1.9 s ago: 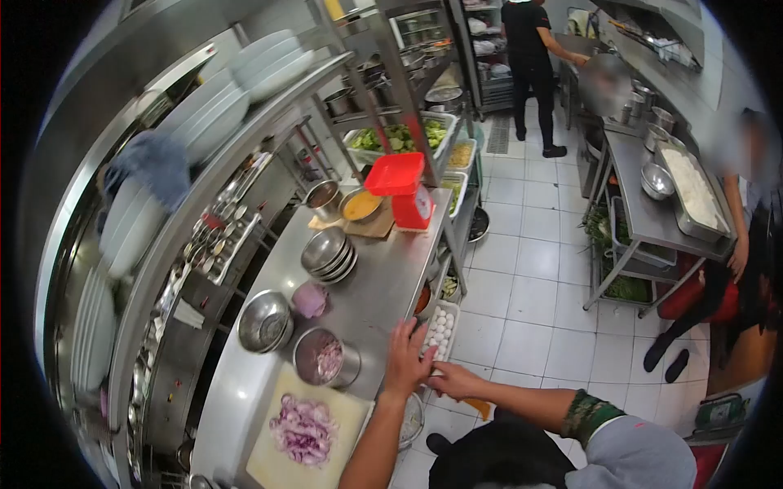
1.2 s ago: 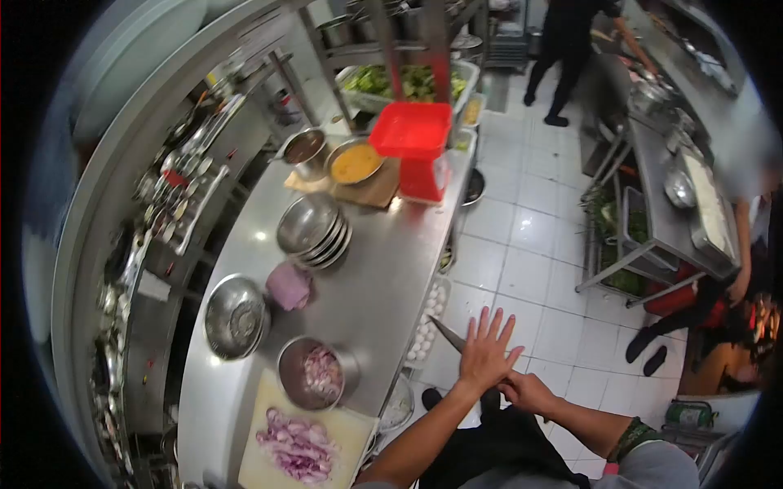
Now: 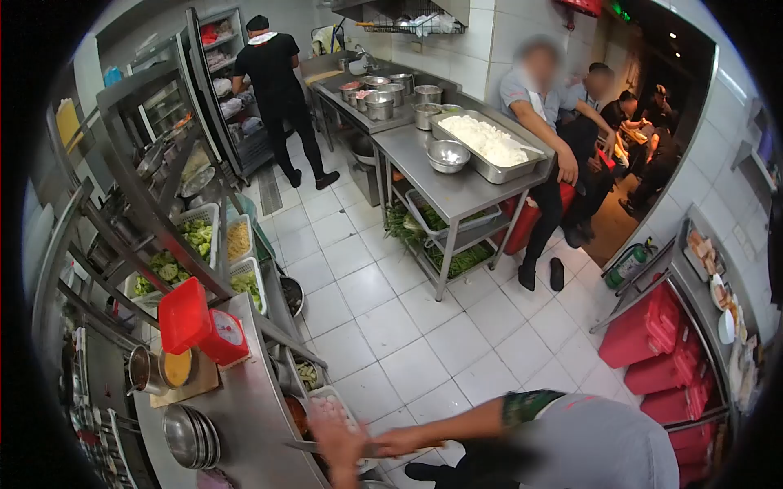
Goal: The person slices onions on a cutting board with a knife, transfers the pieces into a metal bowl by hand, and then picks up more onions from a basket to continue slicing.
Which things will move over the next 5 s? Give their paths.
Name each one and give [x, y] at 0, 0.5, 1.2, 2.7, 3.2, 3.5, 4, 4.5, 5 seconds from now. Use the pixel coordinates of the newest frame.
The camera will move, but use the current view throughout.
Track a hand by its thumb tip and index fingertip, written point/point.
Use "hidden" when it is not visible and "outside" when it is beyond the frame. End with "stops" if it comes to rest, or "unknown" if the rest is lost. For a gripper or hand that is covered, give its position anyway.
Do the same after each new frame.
chef's knife with black handle: [330, 449] [285, 422] [301, 441] [400, 460] [300, 445] [404, 472] [383, 465] [322, 453] outside
left hand: [363, 424]/[331, 401] [300, 414]/[270, 395] [326, 422]/[301, 396] [404, 439]/[374, 418] [320, 437]/[292, 417] [408, 458]/[373, 439] [399, 444]/[373, 424] [345, 439]/[310, 424] unknown
right hand: [376, 454]/[370, 452] [325, 428]/[298, 419] [335, 451]/[333, 449] [416, 460]/[410, 458] [348, 446]/[318, 440] [421, 473]/[410, 473] [413, 463]/[392, 457] [376, 446]/[348, 446] outside

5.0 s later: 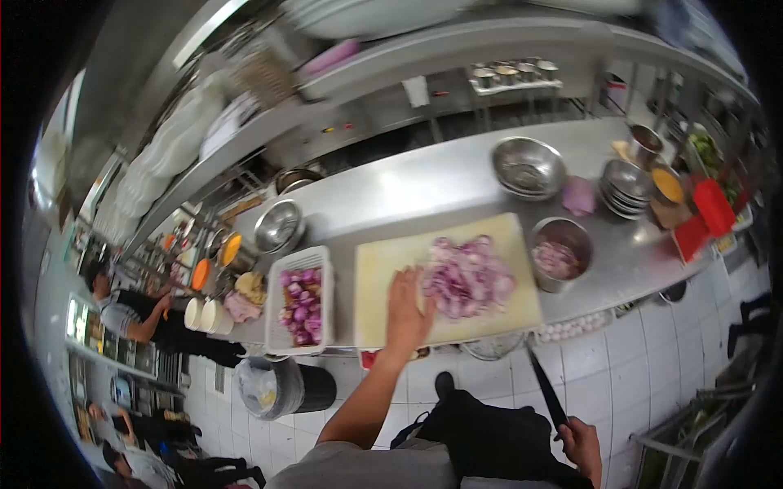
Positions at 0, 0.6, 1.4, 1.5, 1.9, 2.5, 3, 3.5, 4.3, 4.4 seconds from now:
chef's knife with black handle: [548, 394] [449, 300] [447, 309] [446, 310] [456, 313] [444, 326] [445, 301] [444, 325] [429, 315] [427, 314]
left hand: [435, 302]/[419, 274] [317, 329]/[315, 311] [420, 318]/[414, 295] [416, 317]/[410, 301] [414, 308]/[411, 298] [414, 313]/[414, 307] [422, 305]/[422, 298] [420, 322]/[418, 311] stops
right hand: [560, 428]/[559, 428] [473, 325]/[481, 327] [476, 341]/[480, 333] [481, 345]/[485, 338] [487, 344]/[491, 338] [489, 363]/[488, 352] [471, 330]/[471, 323] [486, 359]/[481, 346] [468, 347]/[465, 335] [467, 349]/[464, 336]

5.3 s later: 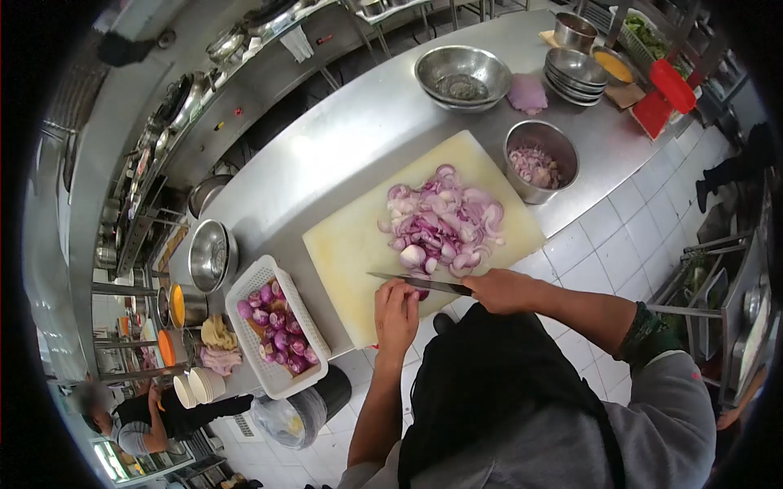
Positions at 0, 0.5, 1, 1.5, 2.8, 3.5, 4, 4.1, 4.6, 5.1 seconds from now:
chef's knife with black handle: [428, 284] [429, 282] [426, 284] [421, 282] [426, 290] [412, 285] [413, 313] [411, 313] [417, 263] [434, 280]
red onion half: [412, 257] [412, 257] [412, 257] [412, 257] [412, 257] [412, 257] [404, 259] [402, 260] [393, 262] [413, 285]
left hand: [413, 293]/[410, 288] [404, 297]/[400, 290] [413, 293]/[408, 288] [409, 291]/[408, 288] [405, 294]/[404, 292] [405, 294]/[404, 290] [405, 252]/[412, 234] [405, 256]/[410, 236] [393, 274]/[393, 256] [415, 292]/[408, 282]
right hand: [478, 299]/[471, 288] [489, 298]/[479, 286] [486, 297]/[470, 284] [479, 296]/[467, 284] [488, 307]/[476, 293] [469, 302]/[459, 290] [464, 324]/[450, 314] [463, 323]/[447, 312] [468, 285]/[456, 276] [497, 298]/[481, 282]

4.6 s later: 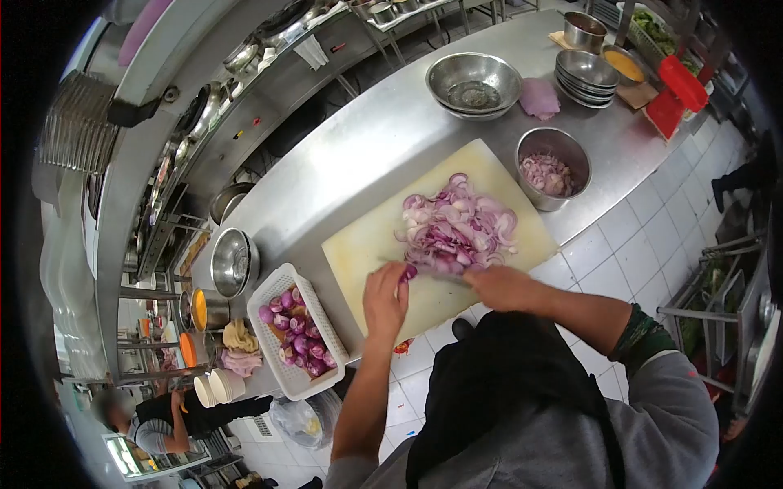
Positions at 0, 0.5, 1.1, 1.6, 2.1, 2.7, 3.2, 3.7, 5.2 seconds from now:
chef's knife with black handle: [432, 271] [447, 289] [436, 291] [430, 288] [436, 272] [433, 290] [432, 295] [423, 295] [430, 246]
red onion half: [407, 271] [428, 293] [428, 296] [429, 296] [425, 294] [427, 297] [423, 298] [421, 298] hidden
left hand: [408, 282]/[408, 265] [430, 300]/[423, 290] [428, 299]/[423, 293] [425, 299]/[422, 295] [423, 300]/[419, 294] [421, 304]/[419, 299] [419, 304]/[417, 300] [416, 304]/[415, 300] [358, 302]/[352, 290]
right hand: [481, 293]/[470, 284] [508, 306]/[494, 290] [494, 306]/[482, 292] [488, 302]/[475, 290] [485, 290]/[479, 283] [494, 305]/[479, 291] [485, 306]/[477, 297] [481, 308]/[472, 297] [476, 272]/[475, 261]

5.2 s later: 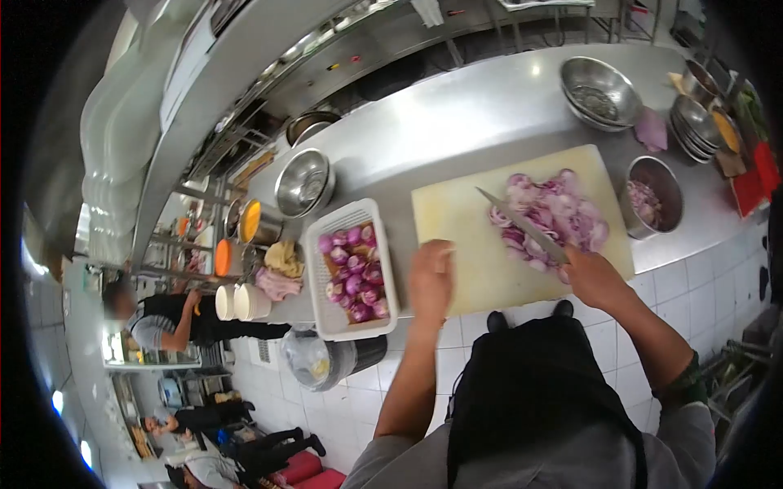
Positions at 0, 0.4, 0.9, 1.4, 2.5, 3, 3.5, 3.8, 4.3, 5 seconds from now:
chef's knife with black handle: [529, 229] [501, 278] [523, 264] [522, 284] [514, 279] [507, 273] [513, 283] [511, 283] [516, 263] [504, 272]
left hand: [441, 259]/[440, 246] [380, 278]/[371, 256] [499, 282]/[486, 262] [496, 282]/[492, 273] [503, 285]/[498, 276] [503, 289]/[498, 278] [500, 290]/[496, 281] [499, 291]/[496, 284] [491, 288]/[485, 280] [497, 282]/[494, 273]
right hand: [564, 269]/[565, 258] [543, 307]/[545, 298] [570, 297]/[568, 287] [582, 323]/[578, 311] [563, 316]/[557, 304] [557, 309]/[552, 296] [560, 316]/[555, 303] [560, 317]/[555, 304] [551, 294]/[548, 284] [556, 305]/[548, 291]

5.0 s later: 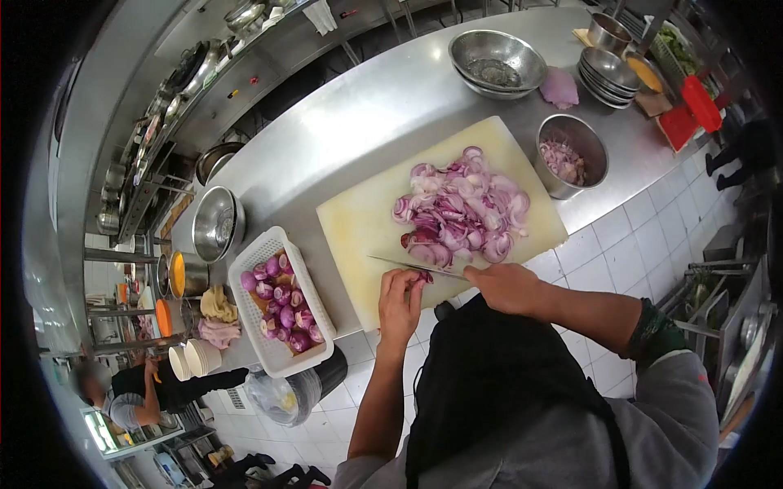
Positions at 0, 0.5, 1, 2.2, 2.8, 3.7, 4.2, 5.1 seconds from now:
chef's knife with black handle: [426, 269] [431, 274] [424, 269] [421, 273] [430, 282] [423, 297] [422, 293] [433, 255]
dark red onion half: [423, 236] [423, 236] [423, 236] [423, 236] [423, 236] [428, 233] [430, 232] [422, 269]
left hand: [420, 281]/[414, 273] [418, 281]/[413, 277] [412, 282]/[410, 278] [408, 283]/[407, 281] [408, 283]/[406, 282] [419, 240]/[428, 225] [418, 245]/[417, 224] [423, 285]/[417, 268]
right hand: [490, 289]/[477, 276] [494, 294]/[483, 282] [485, 290]/[475, 279] [481, 296]/[471, 284] [493, 306]/[485, 291] [461, 312]/[453, 301] [464, 306]/[450, 294] [496, 278]/[486, 264]

